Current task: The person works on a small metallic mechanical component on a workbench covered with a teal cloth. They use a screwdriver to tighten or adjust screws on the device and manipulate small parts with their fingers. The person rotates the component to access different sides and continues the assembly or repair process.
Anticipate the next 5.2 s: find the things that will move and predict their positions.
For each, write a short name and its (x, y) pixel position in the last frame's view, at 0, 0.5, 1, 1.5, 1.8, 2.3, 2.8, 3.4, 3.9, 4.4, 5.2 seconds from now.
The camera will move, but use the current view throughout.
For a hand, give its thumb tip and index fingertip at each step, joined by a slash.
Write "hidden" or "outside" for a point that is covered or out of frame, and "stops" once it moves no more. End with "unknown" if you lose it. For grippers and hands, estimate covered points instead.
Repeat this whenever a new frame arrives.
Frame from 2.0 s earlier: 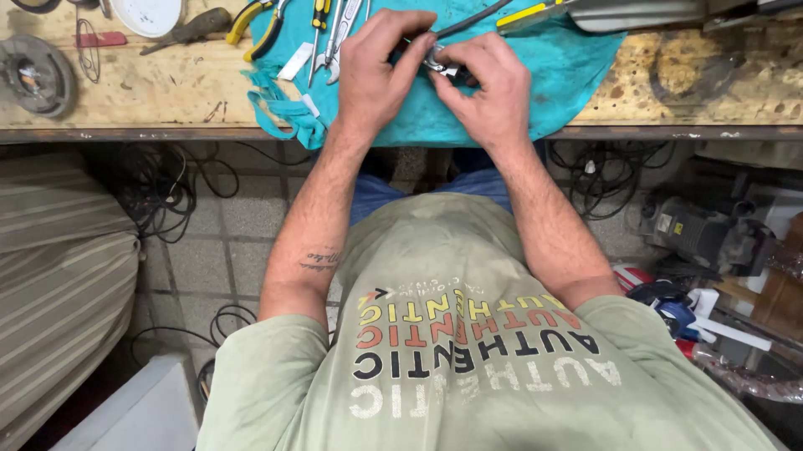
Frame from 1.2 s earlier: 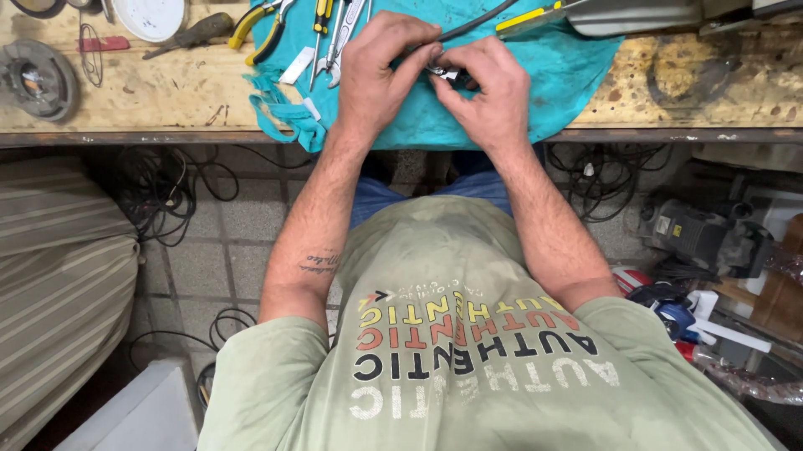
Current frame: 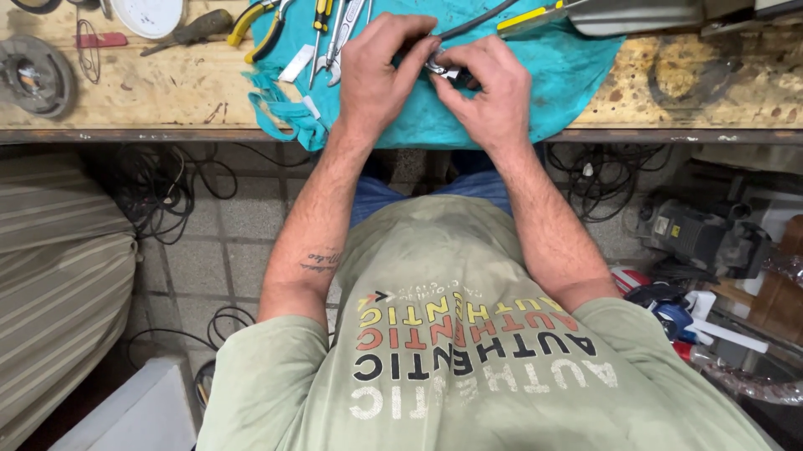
left hand: (433, 43)/(431, 24) (428, 49)/(431, 34) (430, 68)/(432, 50) (433, 70)/(435, 52) (437, 76)/(437, 61) (442, 76)/(440, 60) (441, 79)/(443, 62) (439, 78)/(446, 59) (442, 78)/(442, 61) (443, 82)/(447, 63) (444, 76)/(444, 58)

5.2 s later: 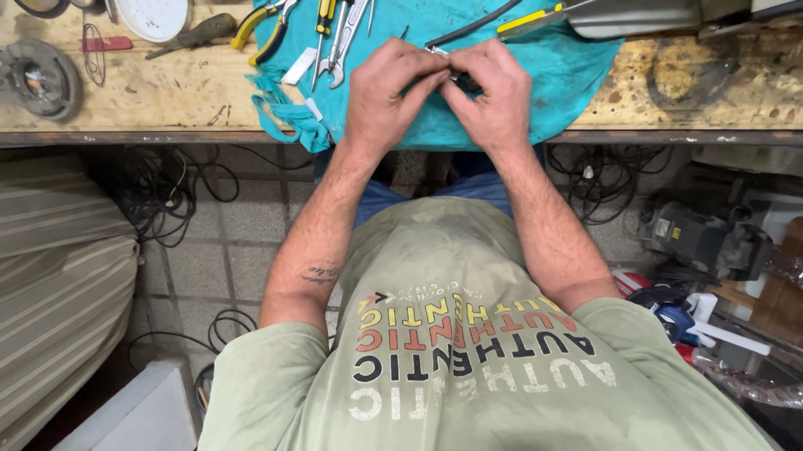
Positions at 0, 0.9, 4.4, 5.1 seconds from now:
small metal carburetor: (454, 73) (451, 76) (439, 67) (436, 75)
black-handled screwdriver: (371, 15) (371, 15) hidden (464, 39)
left hand: (444, 77)/(444, 59) (438, 76)/(440, 60) outside outside
right hand: (443, 80)/(445, 59) (441, 81)/(445, 65) (433, 79)/(440, 57) (446, 69)/(481, 17)

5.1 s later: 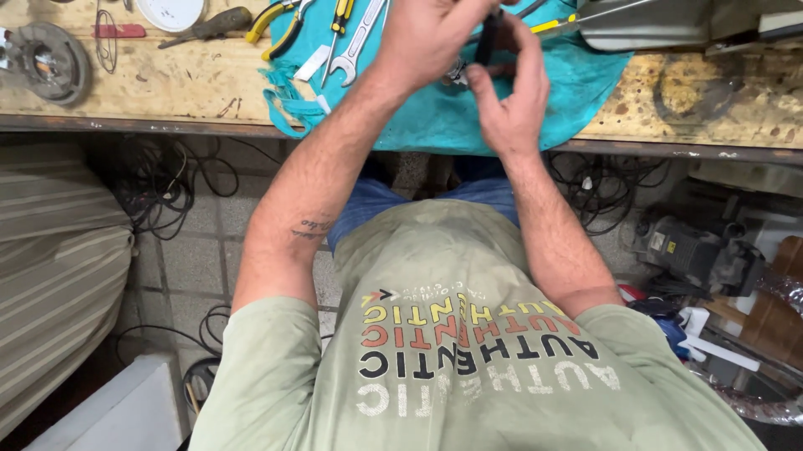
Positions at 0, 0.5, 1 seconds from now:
black-handled screwdriver: (487, 38) (526, 46) (516, 49)
right hand: (465, 68)/(502, 18) (507, 53)/(516, 28) (498, 51)/(511, 24)

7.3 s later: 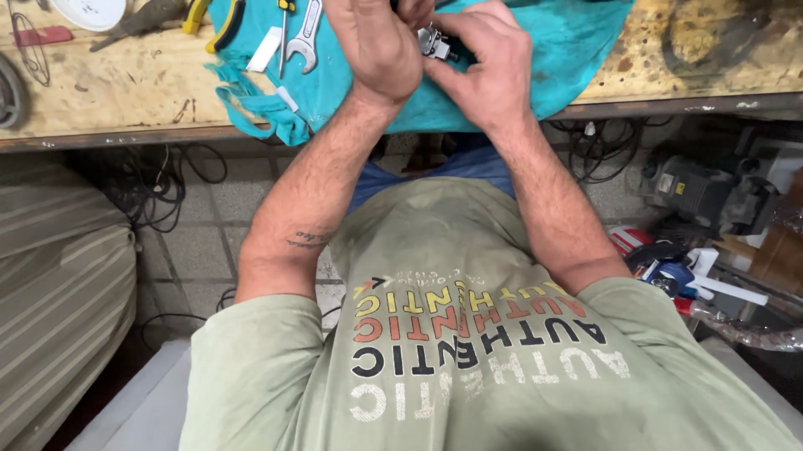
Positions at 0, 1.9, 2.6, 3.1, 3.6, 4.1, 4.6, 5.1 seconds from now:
black-handled screwdriver: hidden hidden hidden (379, 6) outside outside outside outside
right hand: (425, 66)/(432, 22) (417, 56)/(417, 12) (418, 57)/(422, 15) (418, 63)/(423, 22) stops

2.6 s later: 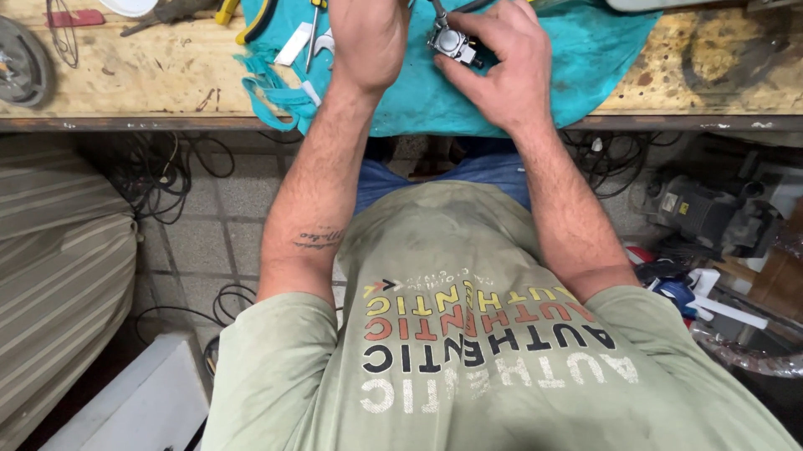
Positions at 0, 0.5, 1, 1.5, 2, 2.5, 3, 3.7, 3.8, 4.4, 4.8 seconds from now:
black-handled screwdriver: hidden (414, 12) outside outside (410, 0) outside outside outside (373, 1) (386, 3) (392, 11)

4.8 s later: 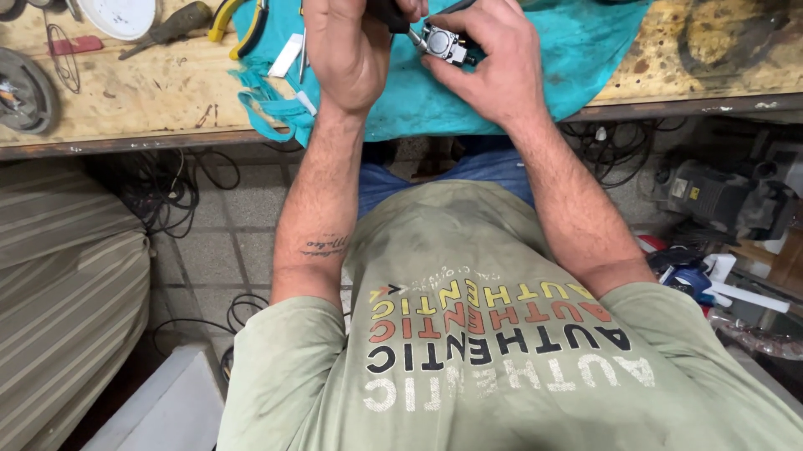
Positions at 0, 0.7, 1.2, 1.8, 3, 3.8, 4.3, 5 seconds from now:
black-handled screwdriver: (364, 23) (372, 36) (396, 18) (367, 31) (372, 26) (354, 44) (355, 39) (427, 20)

